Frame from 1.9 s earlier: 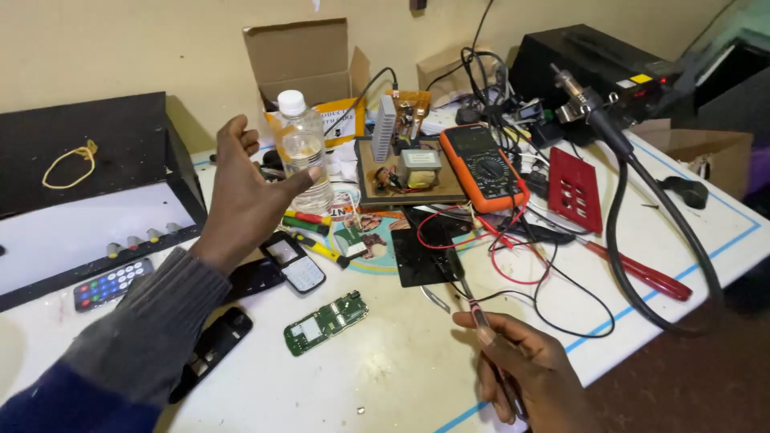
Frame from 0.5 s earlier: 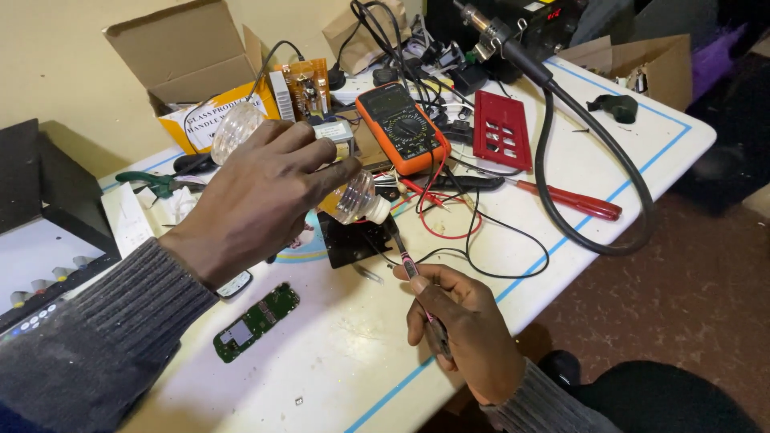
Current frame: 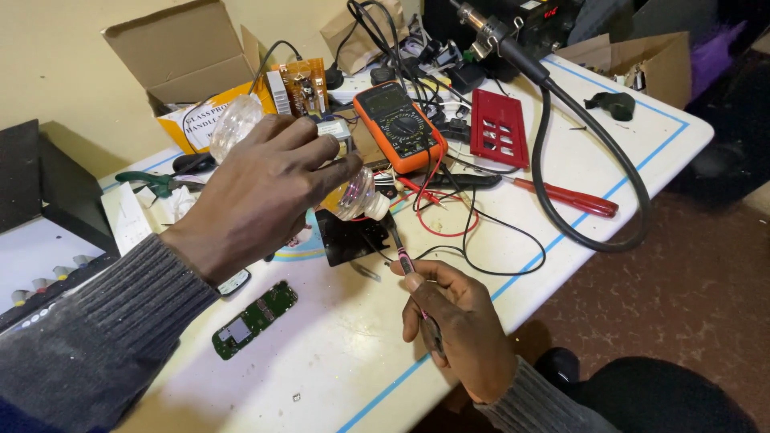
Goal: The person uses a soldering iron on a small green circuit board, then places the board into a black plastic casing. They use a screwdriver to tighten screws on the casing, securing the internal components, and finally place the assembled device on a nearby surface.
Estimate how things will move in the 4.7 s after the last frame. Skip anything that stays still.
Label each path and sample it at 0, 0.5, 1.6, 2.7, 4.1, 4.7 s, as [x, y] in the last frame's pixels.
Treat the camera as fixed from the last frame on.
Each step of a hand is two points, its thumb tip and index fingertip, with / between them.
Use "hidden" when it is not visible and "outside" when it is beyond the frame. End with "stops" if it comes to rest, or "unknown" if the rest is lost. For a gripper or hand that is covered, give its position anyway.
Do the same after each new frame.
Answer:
clear plastic bottle with white cap: [295, 166] [299, 164] [298, 163] [298, 161] [120, 110] [107, 118]
pink and black toothbrush: [413, 279] [413, 281] [412, 280] [417, 278] [416, 281] [359, 314]
green phone circuit board with screen: [255, 320] [255, 320] [255, 320] [255, 320] [255, 320] [270, 304]
left hand: [335, 180]/[353, 161] [332, 179]/[362, 158] [321, 187]/[364, 162] [334, 186]/[364, 165] [148, 122]/[83, 92] [287, 320]/[258, 312]
right hand: [411, 275]/[391, 269] [411, 277]/[389, 268] [411, 276]/[389, 268] [415, 274]/[393, 266] [414, 288]/[404, 274] [361, 328]/[355, 295]

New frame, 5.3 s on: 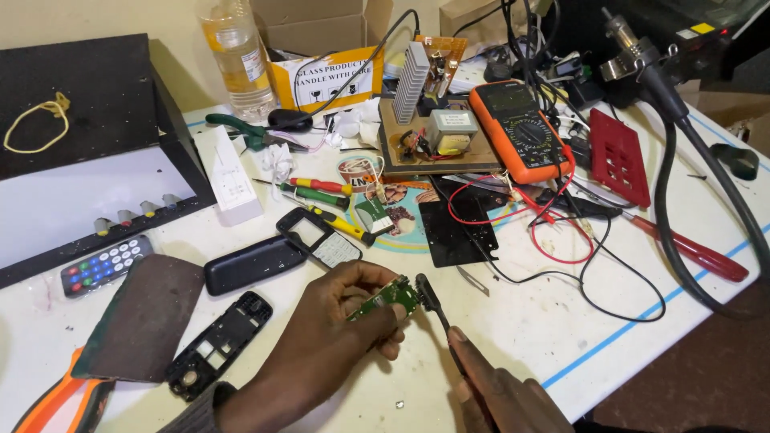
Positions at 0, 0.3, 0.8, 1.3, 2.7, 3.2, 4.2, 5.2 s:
pink and black toothbrush: [461, 358] [452, 360] [458, 357] [465, 354] [536, 364] [466, 383] [557, 314] [419, 251]
green phone circuit board with screen: [380, 307] [391, 334] [390, 337] [390, 336] [381, 333] [385, 345] [383, 339] [322, 321]
left hand: [404, 308]/[401, 292] [411, 301]/[404, 300] [404, 300]/[400, 301] [406, 299]/[402, 300] [397, 292]/[391, 289] [411, 312]/[409, 308] [396, 305]/[396, 300] [317, 279]/[339, 278]

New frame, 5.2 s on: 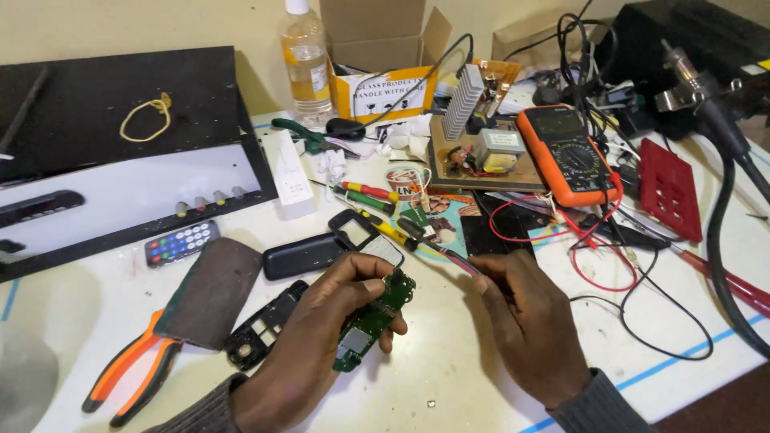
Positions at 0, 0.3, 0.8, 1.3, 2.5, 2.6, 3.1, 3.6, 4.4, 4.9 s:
pink and black toothbrush: [467, 265] [429, 248] [419, 245] stops
green phone circuit board with screen: [374, 319] [312, 327] [309, 331] [329, 315] [234, 217] [234, 213] [283, 228] [283, 242] [307, 258] [315, 268]
left hand: [374, 280]/[393, 281] [331, 318]/[311, 263] [329, 340]/[298, 276] [333, 341]/[333, 313] [232, 238]/[249, 239] [239, 238]/[252, 236] [266, 244]/[291, 234] [276, 271]/[246, 219] [274, 287]/[299, 260] [301, 304]/[317, 282]
right hand: [484, 278]/[476, 263] [418, 246]/[420, 221] [354, 301]/[346, 314] [355, 298]/[357, 272] [351, 153]/[340, 174] [360, 169]/[350, 184] [337, 203]/[327, 205] [355, 211]/[331, 212] [340, 225]/[334, 216] [340, 230]/[331, 221]

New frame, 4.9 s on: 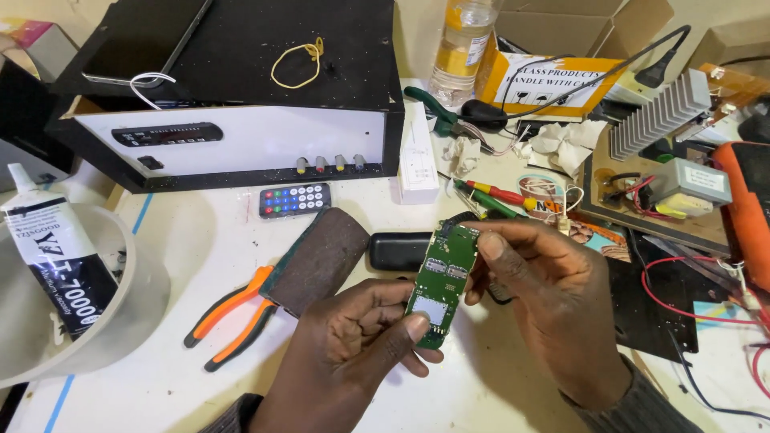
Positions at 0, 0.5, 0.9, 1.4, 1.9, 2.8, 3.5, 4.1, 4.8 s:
green phone circuit board with screen: [442, 283] [427, 269] [410, 264] [406, 265] [405, 261] [472, 231] [506, 222] [497, 234] [445, 293]
black phone inner casing with cutouts: [373, 322] [373, 322] [373, 322] [373, 322] [373, 322] [373, 322] [373, 322] [372, 322] [364, 297]
flat brown rectangular pad: [316, 262] [316, 262] [316, 262] [316, 262] [316, 262] [332, 259] [258, 217] [226, 237] [226, 237]
left hand: [422, 323]/[437, 298] [408, 307]/[420, 283] [398, 297]/[403, 281] [398, 300]/[408, 287] [396, 293]/[406, 284] [367, 271]/[351, 222] [281, 243]/[271, 192] [369, 350]/[357, 304] [384, 310]/[377, 256]
right hand: [484, 250]/[469, 232] [452, 294]/[450, 270] [422, 317]/[435, 299] [418, 316]/[420, 305] [414, 315]/[418, 301] [478, 255]/[488, 241] [495, 235]/[515, 216] [489, 262]/[486, 212] [460, 304]/[421, 284]

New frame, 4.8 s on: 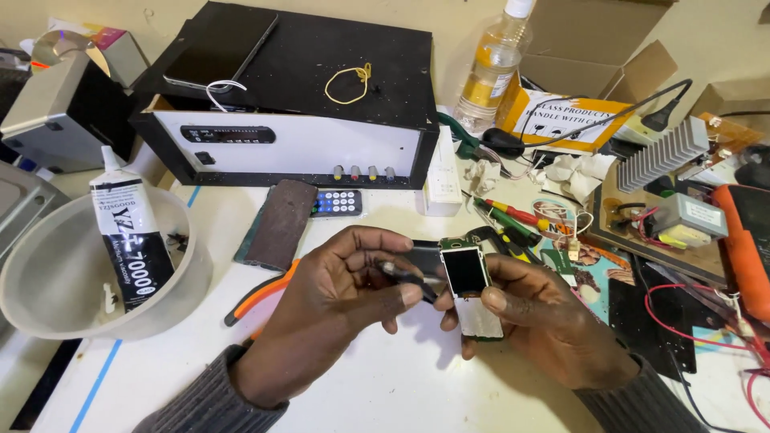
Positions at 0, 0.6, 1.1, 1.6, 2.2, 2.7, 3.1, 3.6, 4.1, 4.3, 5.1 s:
green phone circuit board with screen: [472, 289] [477, 283] [500, 286] [477, 284] [460, 290] [452, 296] [449, 300] [451, 296] [430, 293] [420, 282] [413, 305]
black phone inner casing with cutouts: [407, 281] [413, 280] [427, 296] [437, 304] [434, 301] [428, 300] [429, 299] [443, 299] [429, 297] [420, 286] [413, 300]
left hand: [419, 297]/[412, 252] [417, 295]/[415, 225] [424, 299]/[424, 249] [434, 323]/[438, 250] [436, 331]/[439, 250] [441, 334]/[437, 257] [444, 331]/[439, 251] [435, 311]/[439, 245] [392, 260]/[414, 253] [383, 255]/[397, 245] [433, 296]/[430, 286]
right hand: [486, 297]/[448, 282] [493, 287]/[458, 276] [501, 301]/[484, 268] [494, 299]/[474, 275] [464, 317]/[458, 265] [456, 325]/[454, 271] [443, 334]/[445, 280] [444, 322]/[457, 277] [435, 325]/[434, 265] [451, 301]/[440, 271] [447, 313]/[443, 282]

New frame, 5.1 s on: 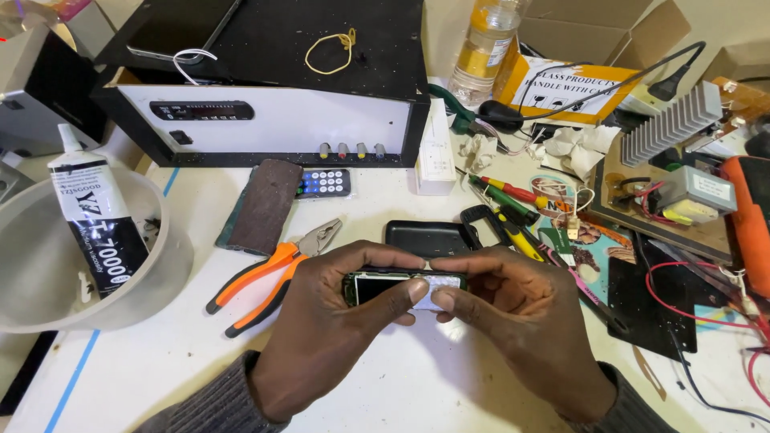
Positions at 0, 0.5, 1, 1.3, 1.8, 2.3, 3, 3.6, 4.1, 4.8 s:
green phone circuit board with screen: [404, 291] [408, 302] [404, 289] [447, 239] [440, 252] [440, 247] [433, 256] [430, 264] [434, 314] [436, 329]
black phone inner casing with cutouts: [404, 286] [407, 294] [404, 289] [447, 239] [440, 244] [440, 247] [433, 246] [430, 251] [434, 316] [436, 331]
left hand: [424, 281]/[422, 271] [431, 293]/[421, 288] [419, 274]/[414, 269] [379, 237]/[407, 234] [389, 256]/[402, 245] [388, 259]/[403, 222] [373, 243]/[397, 231] [384, 250]/[402, 238] [408, 273]/[432, 255] [416, 287]/[445, 273]
right hand: [439, 300]/[436, 266] [446, 298]/[444, 274] [438, 299]/[429, 262] [487, 256]/[481, 222] [474, 258]/[472, 243] [476, 253]/[459, 225] [467, 264]/[459, 231] [461, 273]/[456, 241] [445, 289]/[440, 285] [445, 301]/[442, 301]

